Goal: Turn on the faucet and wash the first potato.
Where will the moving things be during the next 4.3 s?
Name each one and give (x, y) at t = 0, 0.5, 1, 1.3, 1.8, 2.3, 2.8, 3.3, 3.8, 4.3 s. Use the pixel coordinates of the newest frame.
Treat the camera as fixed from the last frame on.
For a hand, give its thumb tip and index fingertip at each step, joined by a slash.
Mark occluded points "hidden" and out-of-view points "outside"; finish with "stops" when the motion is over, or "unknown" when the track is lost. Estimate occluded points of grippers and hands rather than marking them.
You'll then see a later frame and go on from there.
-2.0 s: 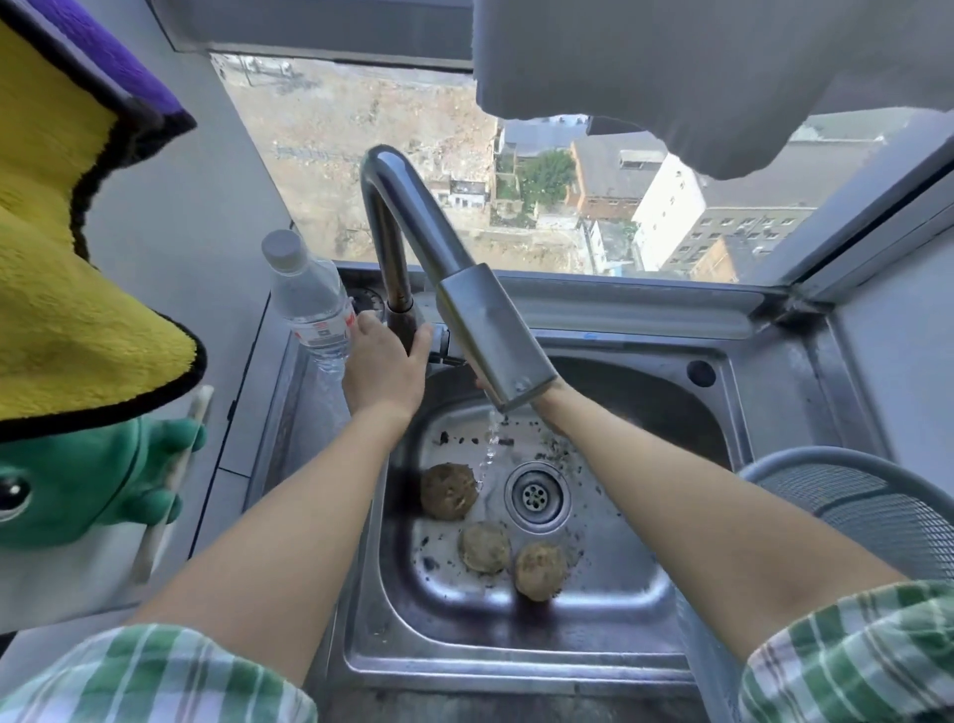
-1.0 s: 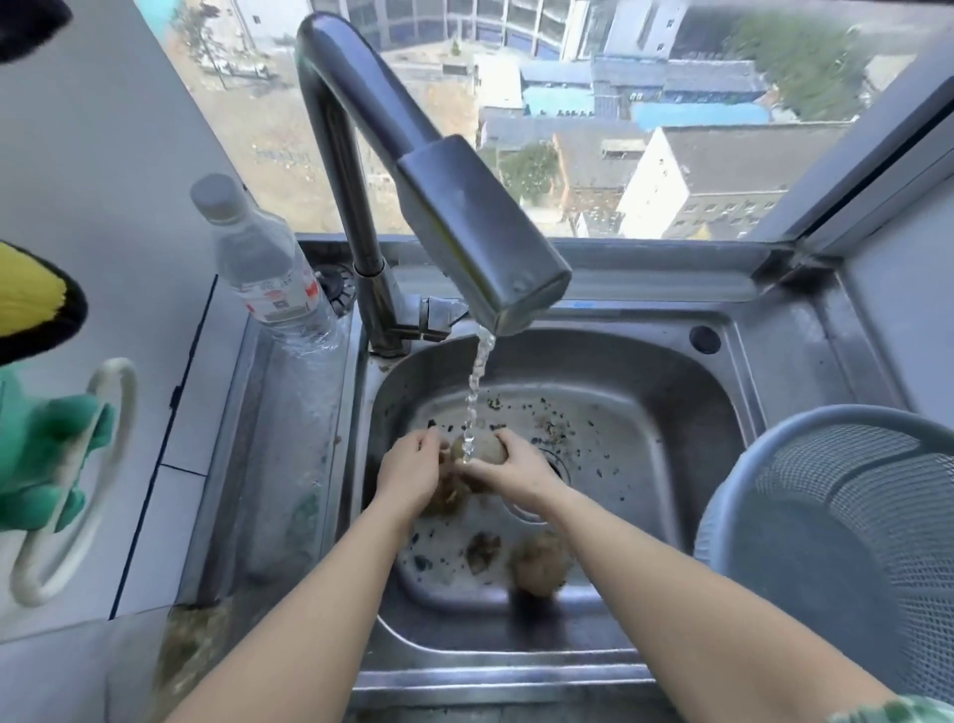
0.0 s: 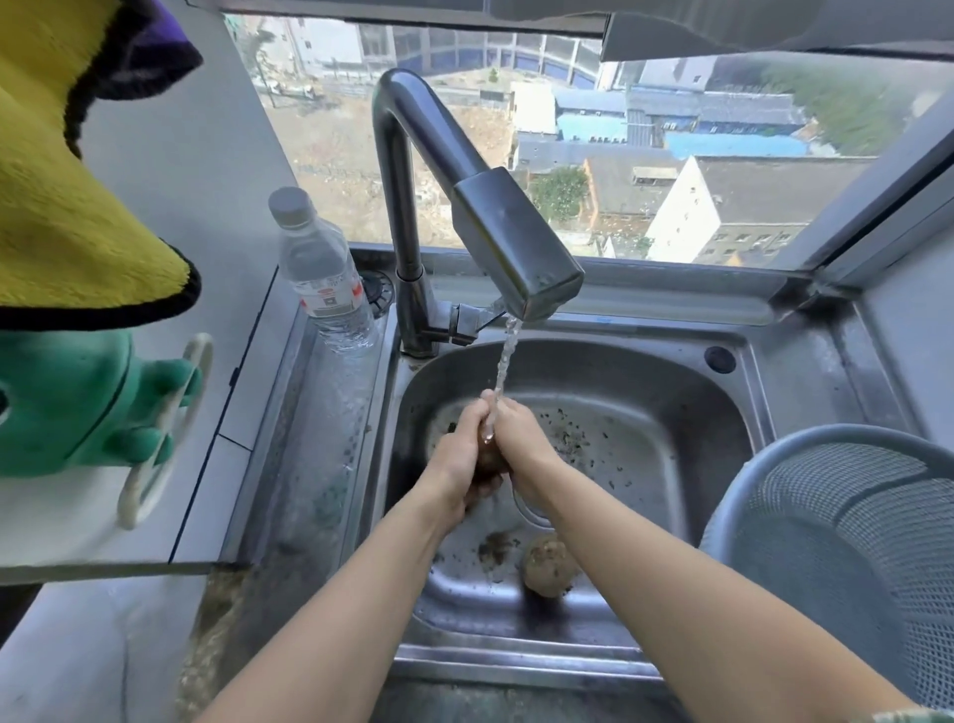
oval yellow potato: (486, 452) (474, 446) (469, 428) (477, 431) (478, 427) (481, 431) (485, 440) (477, 455) (480, 454) (488, 445)
left hand: (484, 396)/(513, 435) (453, 420)/(496, 440) (475, 398)/(492, 432) (449, 399)/(486, 430) (437, 404)/(480, 422) (486, 393)/(494, 431) (450, 420)/(487, 440) (436, 430)/(483, 451) (479, 408)/(503, 436) (442, 409)/(470, 432)
right hand: (477, 394)/(465, 417) (459, 403)/(458, 408) (488, 398)/(465, 405) (483, 397)/(463, 402) (458, 424)/(458, 403) (496, 392)/(473, 401) (463, 427)/(459, 412) (476, 403)/(463, 418) (497, 394)/(468, 415) (507, 395)/(481, 408)

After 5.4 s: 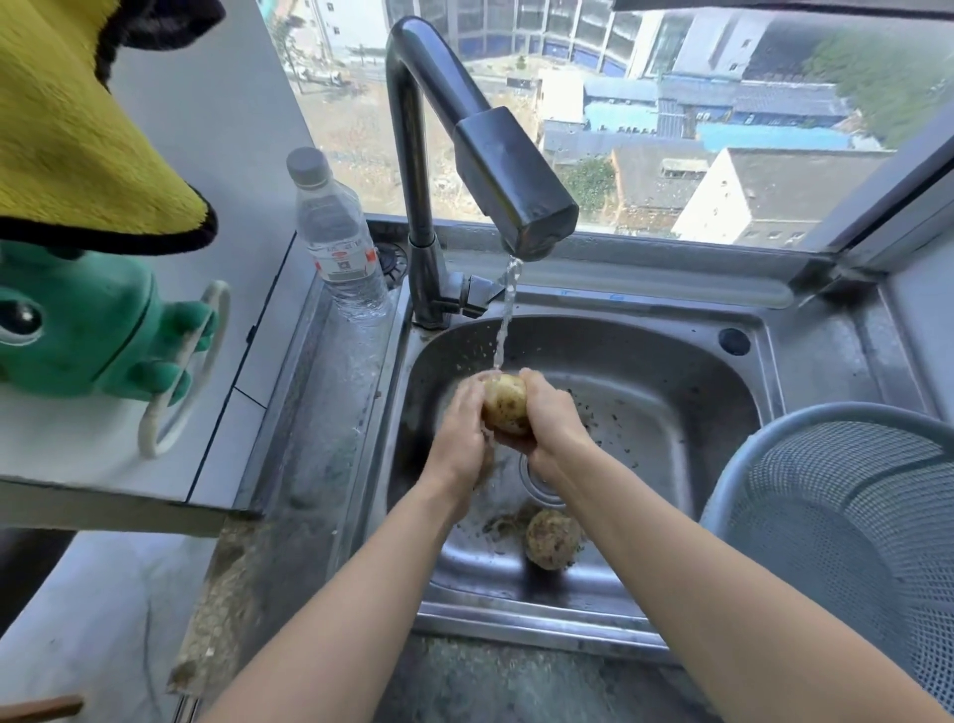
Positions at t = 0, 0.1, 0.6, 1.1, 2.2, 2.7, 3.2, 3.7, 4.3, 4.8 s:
oval yellow potato: (504, 402) (497, 410) (498, 398) (488, 410) (483, 407) (482, 408) (488, 410) (479, 411) (481, 408) (483, 404)
left hand: (484, 383)/(509, 378) (482, 378)/(510, 387) (470, 380)/(496, 371) (461, 369)/(484, 390) (450, 376)/(483, 400) (449, 382)/(485, 401) (460, 382)/(500, 404) (472, 372)/(488, 404) (457, 380)/(492, 400) (451, 375)/(488, 398)
right hand: (515, 375)/(496, 389) (508, 379)/(489, 392) (480, 374)/(488, 381) (488, 367)/(481, 392) (481, 398)/(469, 374) (476, 393)/(468, 375) (477, 374)/(473, 381) (489, 373)/(467, 378) (481, 375)/(472, 376) (469, 385)/(466, 372)

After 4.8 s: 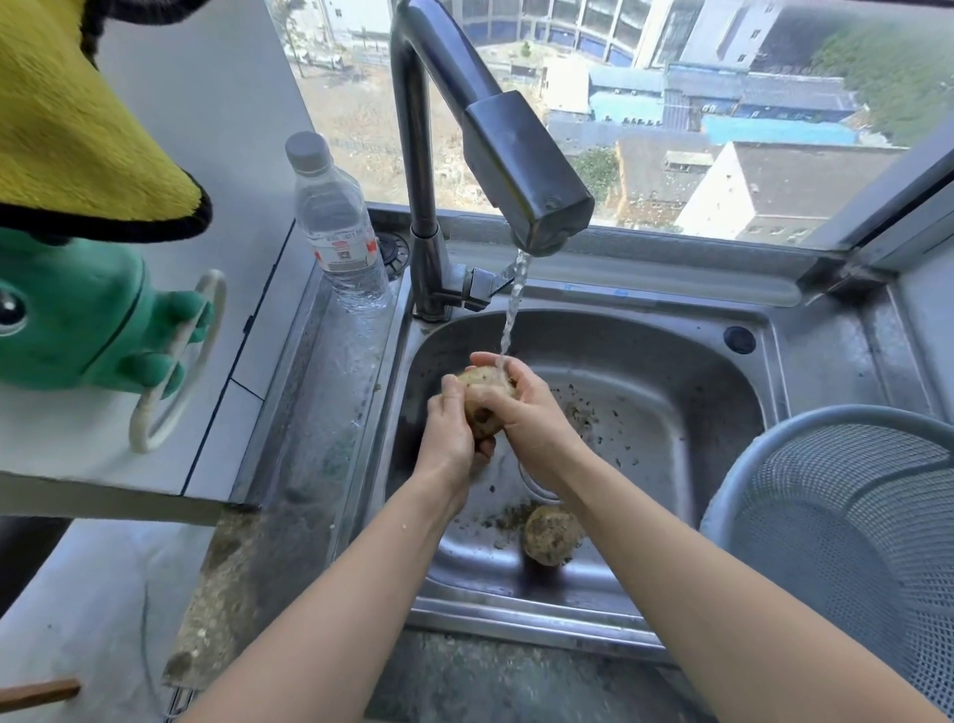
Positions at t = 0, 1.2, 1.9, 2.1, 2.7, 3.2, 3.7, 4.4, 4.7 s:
oval yellow potato: (484, 400) (484, 403) (488, 399) (492, 405) (498, 400) (514, 389) (500, 399) (499, 395) (490, 402)
left hand: (452, 370)/(489, 394) (460, 366)/(492, 388) (449, 373)/(480, 390) (460, 378)/(491, 392) (467, 365)/(501, 390) (489, 360)/(513, 406) (464, 366)/(501, 393) (479, 356)/(499, 366) (487, 365)/(499, 381)
right hand: (470, 380)/(468, 367) (480, 366)/(468, 364) (464, 395)/(466, 373) (492, 358)/(478, 373) (480, 380)/(477, 374) (535, 358)/(508, 361) (526, 370)/(500, 374) (514, 350)/(484, 382) (513, 345)/(492, 387)

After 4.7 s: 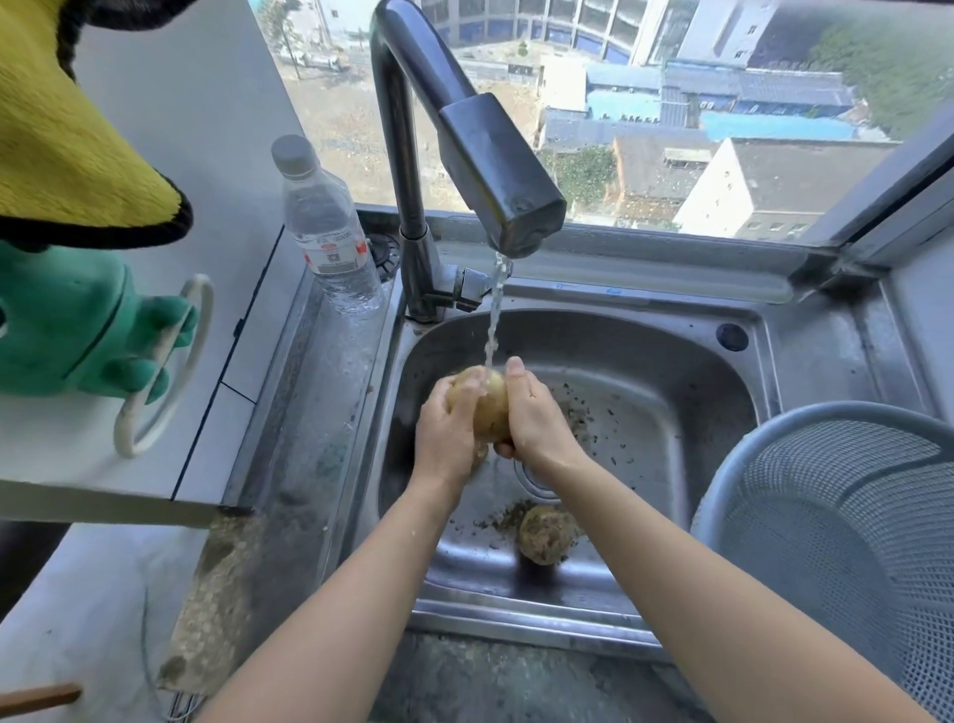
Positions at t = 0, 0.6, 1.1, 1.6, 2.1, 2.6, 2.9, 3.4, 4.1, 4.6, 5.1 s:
oval yellow potato: (481, 402) (473, 401) (485, 403) (482, 397) (491, 406) (481, 400) (477, 390) (474, 386) (471, 380) (481, 400) (481, 401)
left hand: (478, 365)/(491, 382) (442, 381)/(484, 404) (473, 391)/(506, 444) (444, 362)/(496, 400) (471, 372)/(501, 393) (452, 358)/(508, 427) (443, 362)/(495, 403) (438, 360)/(492, 392) (444, 364)/(481, 409) (473, 356)/(508, 410) (440, 373)/(490, 406)
right hand: (504, 345)/(485, 388) (473, 379)/(460, 369) (480, 354)/(466, 370) (473, 379)/(459, 359) (479, 362)/(463, 352) (491, 362)/(461, 365) (462, 366)/(461, 354) (466, 380)/(461, 345) (476, 360)/(460, 338) (481, 352)/(464, 364) (486, 342)/(466, 356)

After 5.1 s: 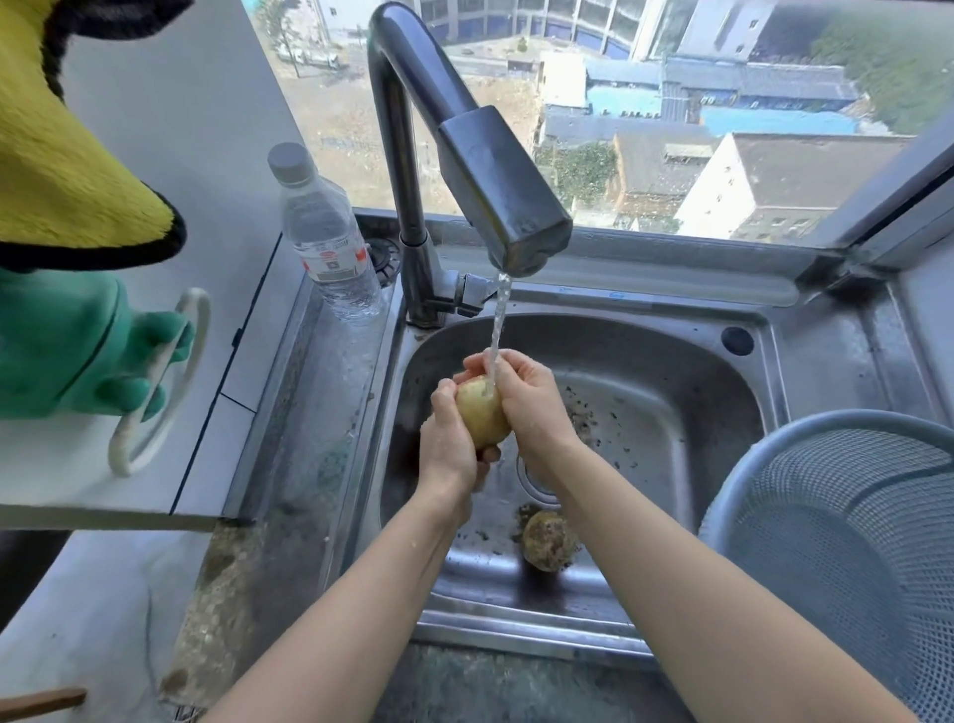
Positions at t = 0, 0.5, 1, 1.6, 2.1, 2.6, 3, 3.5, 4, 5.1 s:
oval yellow potato: (481, 410) (512, 390) (489, 390) (488, 398) (500, 406) (496, 413) (489, 410) (512, 403) (483, 408) (473, 418)
left hand: (440, 381)/(491, 414) (493, 370)/(494, 375) (472, 340)/(496, 359) (500, 369)/(504, 370) (495, 380)/(503, 372) (465, 363)/(503, 378) (443, 374)/(480, 390) (480, 374)/(510, 365) (446, 362)/(485, 373) (446, 390)/(489, 398)
right hand: (487, 350)/(467, 364) (519, 358)/(487, 372) (483, 342)/(461, 404) (505, 353)/(481, 411) (509, 364)/(499, 438) (502, 371)/(496, 446) (496, 360)/(467, 415) (525, 382)/(494, 411) (485, 372)/(462, 424) (454, 396)/(447, 386)

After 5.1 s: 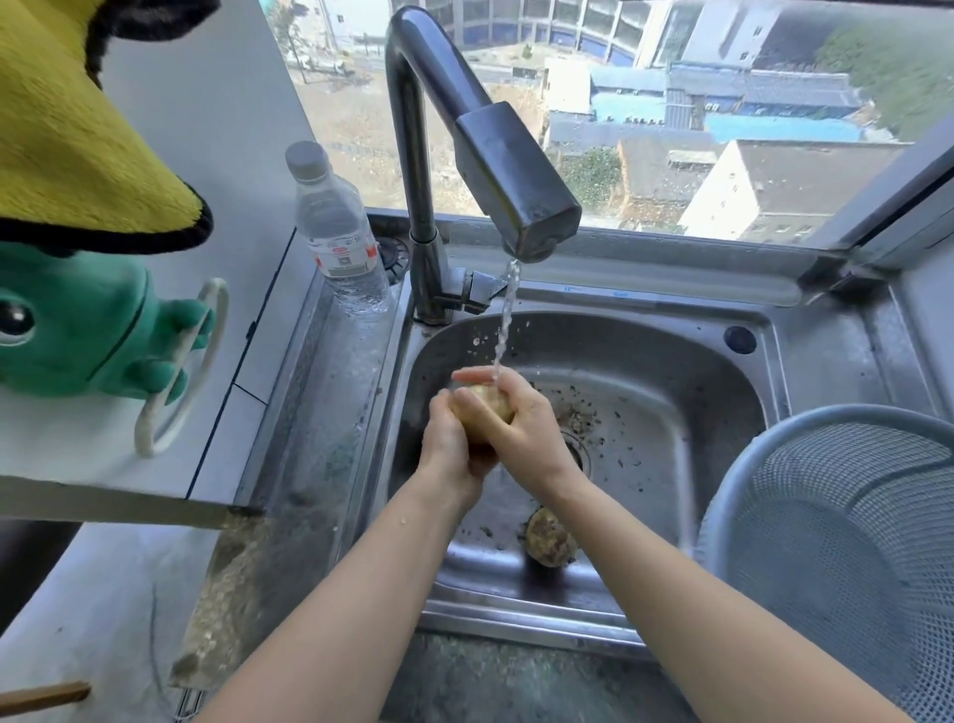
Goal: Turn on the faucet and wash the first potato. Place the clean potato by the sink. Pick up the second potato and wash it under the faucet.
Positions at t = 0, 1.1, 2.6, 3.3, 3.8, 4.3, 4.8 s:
oval yellow potato: (480, 410) (365, 440) (325, 459) stops
round muddy potato: (550, 538) (550, 538) (536, 522) (473, 417) (487, 424) (477, 400) (497, 413)
left hand: (453, 384)/(494, 392) (375, 401)/(349, 424) (471, 420)/(477, 429) (460, 363)/(492, 388) (453, 365)/(478, 376) (431, 367)/(460, 388) (482, 363)/(514, 408)
right hand: (461, 388)/(454, 379) (481, 408)/(456, 407) (508, 514)/(553, 489) (449, 374)/(463, 395) (482, 360)/(456, 410) (460, 384)/(479, 391) (498, 354)/(477, 372)

